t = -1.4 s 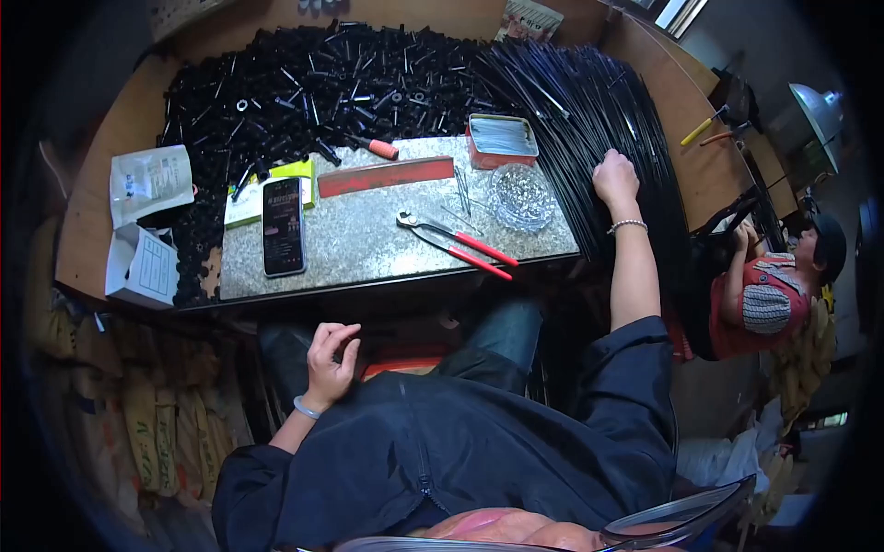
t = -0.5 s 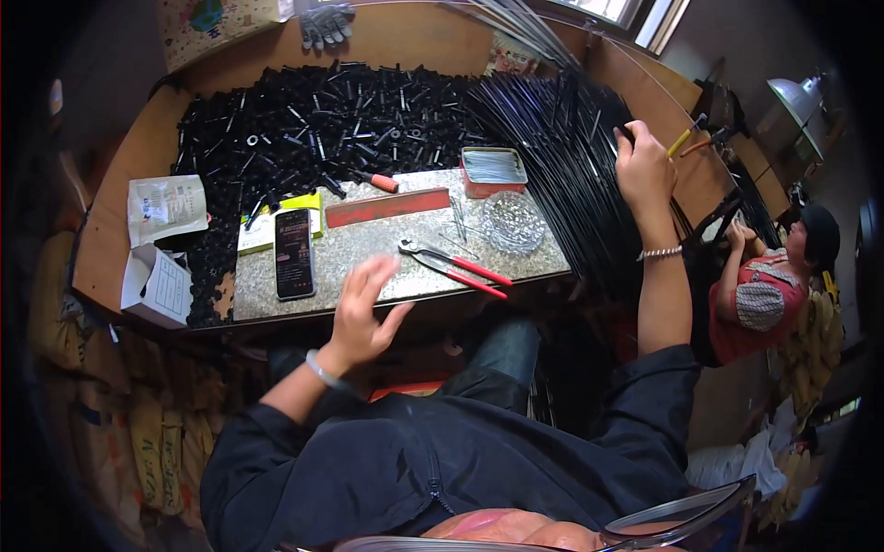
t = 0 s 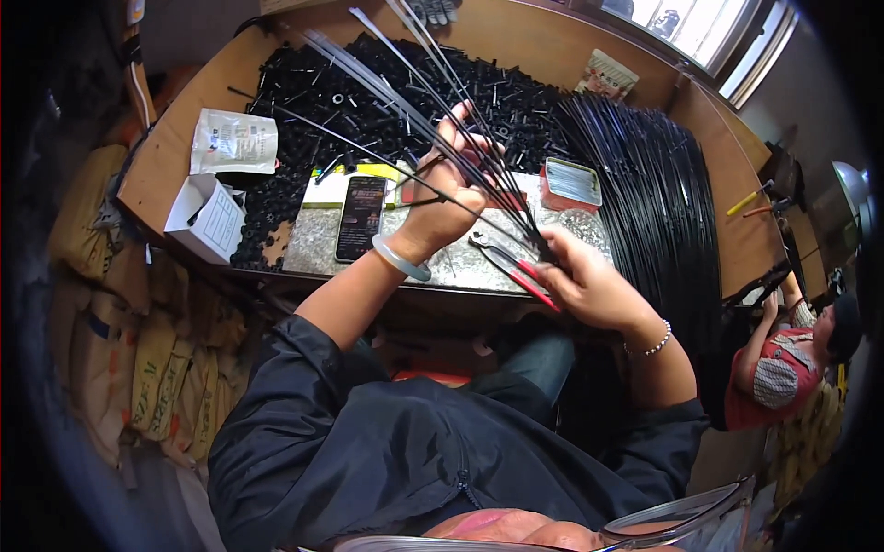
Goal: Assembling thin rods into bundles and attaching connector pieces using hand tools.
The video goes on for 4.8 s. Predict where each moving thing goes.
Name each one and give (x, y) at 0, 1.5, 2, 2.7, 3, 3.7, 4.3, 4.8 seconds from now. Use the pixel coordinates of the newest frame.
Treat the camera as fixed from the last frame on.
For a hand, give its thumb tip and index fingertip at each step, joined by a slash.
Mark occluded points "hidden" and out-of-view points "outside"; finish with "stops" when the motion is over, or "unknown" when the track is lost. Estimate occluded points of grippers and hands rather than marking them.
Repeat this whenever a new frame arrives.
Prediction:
bundle of thin black rods: (449, 149) (452, 194) (455, 213) (456, 286) (453, 285) (456, 288) stops
short silver wire: hidden hidden hidden hidden hidden (565, 183) (468, 182) (465, 183)
left hand: (497, 173)/(471, 107) (478, 208)/(493, 184) (427, 174)/(434, 151) (452, 303)/(489, 303) (449, 297)/(492, 300) stops
right hand: (541, 265)/(536, 239) (519, 329)/(495, 342) (482, 317)/(479, 324) (539, 292)/(550, 273) (556, 244)/(563, 233) (566, 184)/(569, 181) (478, 184)/(476, 178) (474, 186)/(476, 183)

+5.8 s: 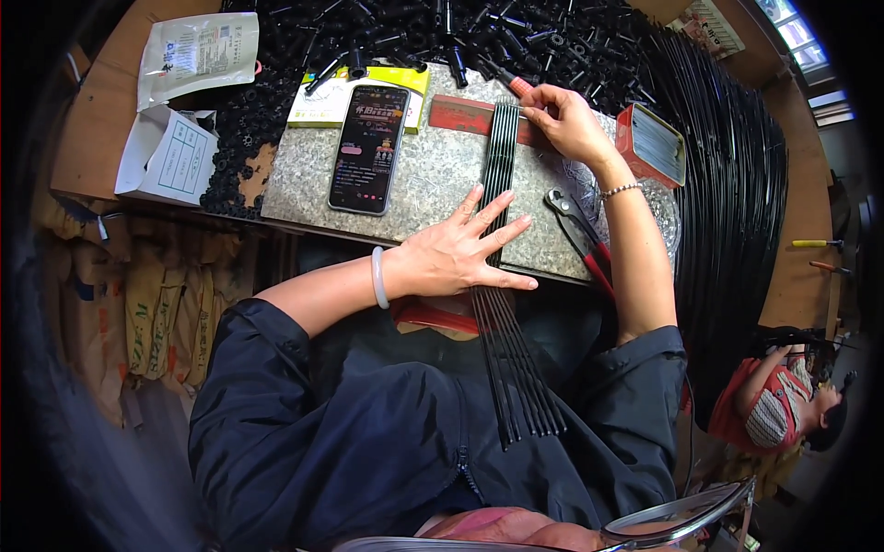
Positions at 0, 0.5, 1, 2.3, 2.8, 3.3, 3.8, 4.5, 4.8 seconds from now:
short silver wire: hidden hidden hidden hidden (560, 97) (516, 98) stops
right hand: (525, 112)/(528, 109) (526, 108)/(530, 106) (525, 109)/(528, 106) (645, 143)/(651, 142) (569, 102)/(571, 100) (527, 101)/(532, 103) stops

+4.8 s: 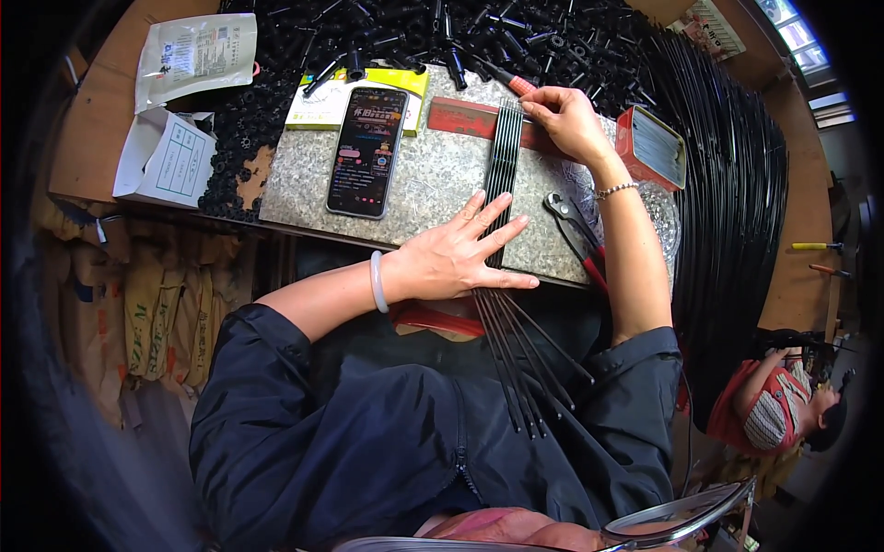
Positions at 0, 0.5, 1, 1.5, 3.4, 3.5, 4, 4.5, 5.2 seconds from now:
bundle of thin black rods: (492, 266) (492, 267) (491, 255) (519, 244) (510, 283) (510, 281) (510, 265) (538, 293) (503, 350)
short silver wire: hidden hidden hidden (669, 142) (561, 380) (557, 380) (518, 314) hidden hidden
left hand: (481, 273)/(542, 282) (485, 271)/(543, 283) (478, 277)/(537, 279) (551, 334)/(596, 277) (531, 357)/(550, 326) (532, 355)/(552, 324) (532, 363)/(561, 305) (504, 265)/(530, 193) (432, 373)/(407, 332)
right hand: (526, 103)/(527, 103) (530, 105)/(526, 101) (605, 97)/(615, 96) (676, 142)/(679, 141) (575, 383)/(591, 382) (575, 381)/(590, 379) (560, 416)/(630, 336) (581, 316)/(568, 326) (472, 338)/(479, 309)

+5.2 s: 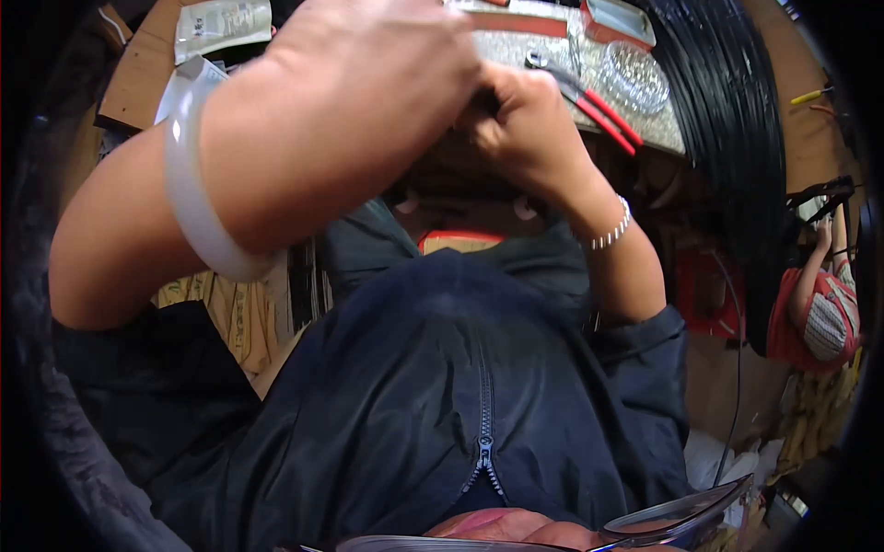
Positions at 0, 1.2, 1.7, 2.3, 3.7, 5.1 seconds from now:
bundle of thin black rods: (483, 103) (502, 235) (509, 202) (516, 215) (489, 257) (491, 253)
short silver wire: hidden (538, 143) (541, 122) (559, 134) (522, 148) (516, 143)
short silver wire: hidden (529, 132) (536, 122) (550, 129) (517, 142) (517, 135)
black plastic connector with flared tip: hidden hidden hidden outside (442, 109) (430, 129)
left hand: (411, 100)/(388, 74) outside outside outside (478, 109)/(495, 97) (469, 126)/(495, 124)
right hand: (459, 114)/(457, 84) (527, 137)/(498, 151) (526, 121)/(498, 136) (543, 144)/(520, 147) (506, 165)/(487, 169) (495, 159)/(478, 158)

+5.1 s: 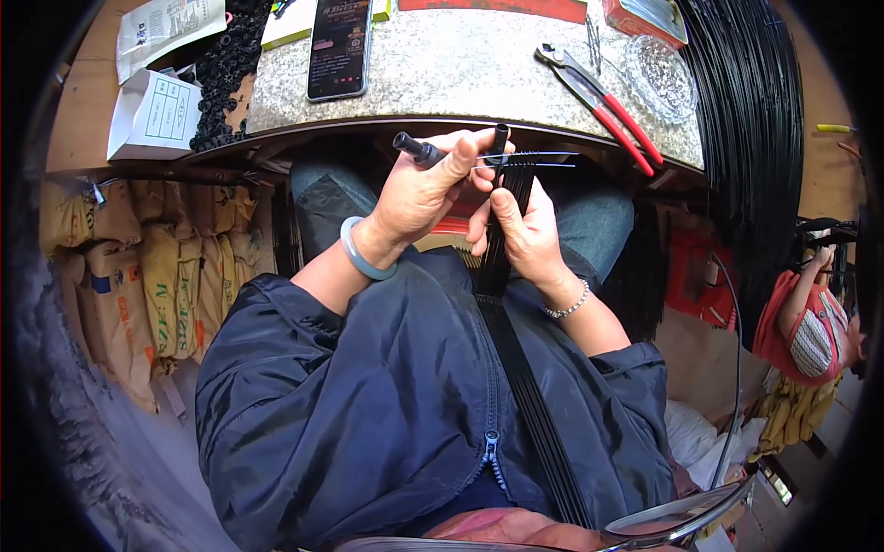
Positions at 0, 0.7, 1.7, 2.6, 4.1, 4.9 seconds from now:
short silver wire: (526, 155) (516, 159) (509, 150) (513, 150) (510, 159) (508, 164)
black plastic connector with flared tip: (418, 149) (435, 148) (442, 134) (504, 105) (500, 114) (512, 129)
black plastic sleeve connector: (497, 144) (496, 148) (500, 142) (499, 188) (495, 193) (501, 213)
left hand: (469, 151)/(499, 138) (485, 172)/(501, 145) (490, 150)/(491, 150) (507, 109)/(524, 102) (510, 135)/(519, 147) (504, 183)/(526, 148)
right hand: (499, 188)/(477, 177) (510, 190)/(480, 195) (521, 169)/(477, 222) (524, 169)/(480, 216) (519, 177)/(477, 224) (531, 182)/(486, 229)

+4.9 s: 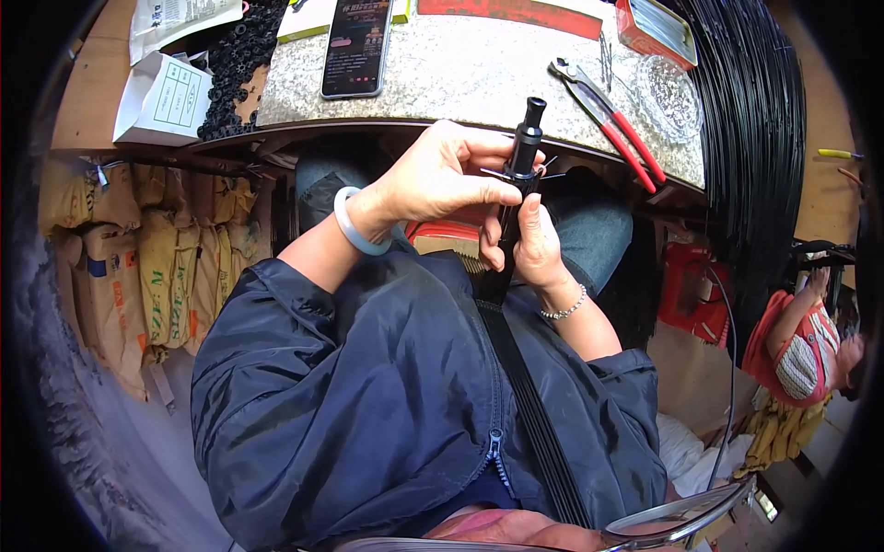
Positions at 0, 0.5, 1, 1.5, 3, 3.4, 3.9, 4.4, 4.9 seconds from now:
bundle of thin black rods: (490, 304) (491, 297) (522, 183) (520, 152) (477, 159) (475, 157) (473, 159) stops
short silver wire: (522, 179) (535, 180) hidden hidden (497, 115) (494, 122) (492, 121) (486, 122) (485, 119)
short silver wire: (519, 174) (532, 176) hidden hidden (495, 110) (492, 116) (489, 116) stops
black plastic connector with flared tip: (526, 141) (543, 142) (556, 84) (561, 68) (495, 69) (484, 71) (478, 72) stops
left hand: (516, 193)/(537, 160) (520, 200)/(542, 168) (494, 115)/(543, 132) (538, 176)/(528, 98) (495, 117)/(488, 85) (490, 121)/(484, 80) (477, 125)/(488, 83) (466, 130)/(490, 91) (460, 124)/(493, 91)
right hand: (540, 192)/(492, 235) (549, 196)/(502, 237) (554, 144)/(498, 186) (541, 138)/(491, 158) (500, 130)/(493, 119) (499, 139)/(498, 127) (495, 135)/(494, 130) (494, 133)/(477, 122) (484, 128)/(479, 124)

